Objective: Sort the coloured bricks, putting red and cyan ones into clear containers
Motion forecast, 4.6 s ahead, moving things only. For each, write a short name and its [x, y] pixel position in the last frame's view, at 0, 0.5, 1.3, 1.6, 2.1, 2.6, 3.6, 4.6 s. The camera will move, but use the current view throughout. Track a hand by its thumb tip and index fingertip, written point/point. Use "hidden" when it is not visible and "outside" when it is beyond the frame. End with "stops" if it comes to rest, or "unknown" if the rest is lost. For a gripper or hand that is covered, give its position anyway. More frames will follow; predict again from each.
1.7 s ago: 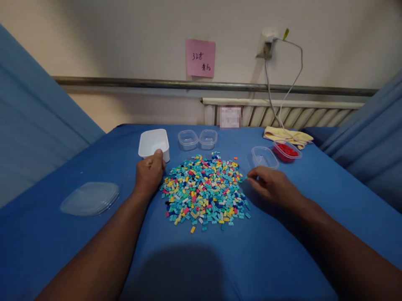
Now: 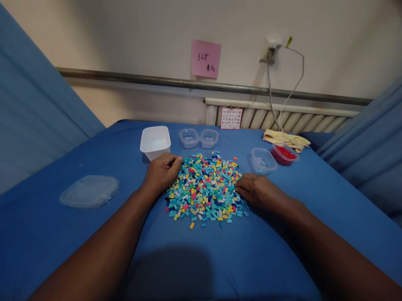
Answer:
right hand: [237, 189]/[239, 195] [237, 185]/[238, 189] [265, 160]/[262, 155] [262, 161]/[264, 154] [247, 196]/[243, 198] [242, 204]/[240, 207] [244, 206]/[245, 211] [257, 177]/[250, 176]

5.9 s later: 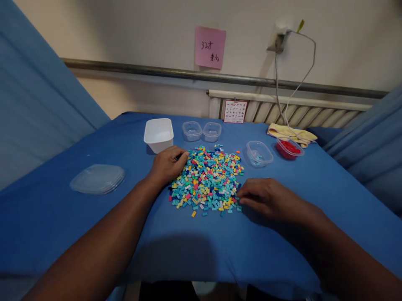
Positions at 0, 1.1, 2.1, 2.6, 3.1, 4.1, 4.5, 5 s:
right hand: [241, 203]/[236, 203] [241, 212]/[244, 224] [243, 214]/[238, 215] [243, 215]/[237, 213] [244, 213]/[241, 214] [243, 214]/[241, 221] [241, 213]/[239, 220] [251, 178]/[248, 177]

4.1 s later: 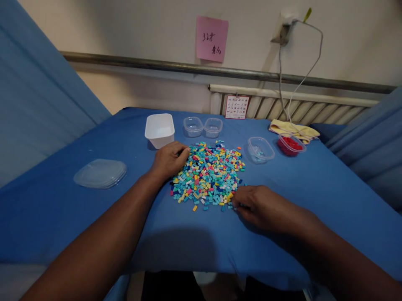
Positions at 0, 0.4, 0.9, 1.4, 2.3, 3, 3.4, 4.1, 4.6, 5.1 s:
right hand: [244, 209]/[241, 215] [241, 207]/[240, 214] [252, 174]/[249, 173] [258, 151]/[254, 149] [247, 192]/[239, 191] [243, 198]/[239, 199] [242, 201]/[237, 202] [244, 203]/[238, 205] [266, 152]/[263, 151] [267, 150]/[265, 147]

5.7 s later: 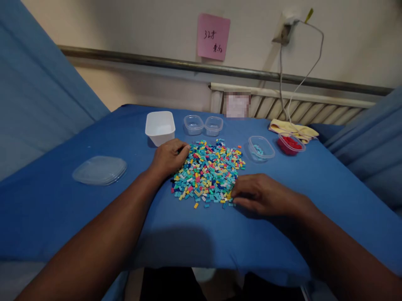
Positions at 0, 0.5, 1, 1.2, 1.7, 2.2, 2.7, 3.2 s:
clear rectangular plastic container: [261, 149] [261, 149] [261, 149] [261, 149] [260, 147] [252, 152] [264, 151] [261, 152]
right hand: [237, 201]/[234, 200] [235, 212]/[232, 208] [239, 213]/[235, 214] [236, 212]/[233, 213] [261, 155]/[264, 147] [264, 153]/[264, 156] [273, 153]/[273, 153] [232, 208]/[228, 206]

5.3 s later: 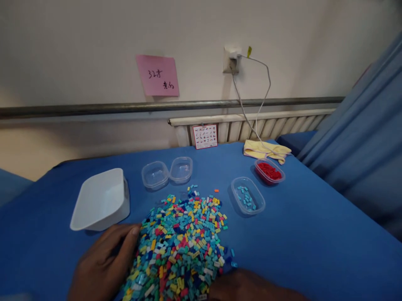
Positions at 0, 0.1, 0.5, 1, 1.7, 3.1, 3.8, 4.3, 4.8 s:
left hand: [141, 233]/[142, 232] [139, 234]/[142, 233] [139, 233]/[143, 233] [141, 232]/[142, 231] [145, 228]/[149, 228] [148, 226]/[152, 228] stops
right hand: outside outside outside outside outside [225, 276]/[213, 284] [223, 275]/[217, 273] [222, 275]/[219, 277] [226, 260]/[225, 247]

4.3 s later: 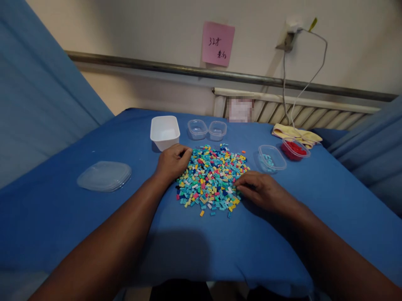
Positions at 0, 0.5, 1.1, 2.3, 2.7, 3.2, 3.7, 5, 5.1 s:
right hand: [238, 188]/[234, 191] [246, 174]/[244, 173] [259, 168]/[253, 167] [244, 188]/[238, 188] [243, 183]/[239, 185] [270, 156]/[270, 155] [249, 185]/[248, 186] [240, 197]/[237, 201] [241, 197]/[237, 201]

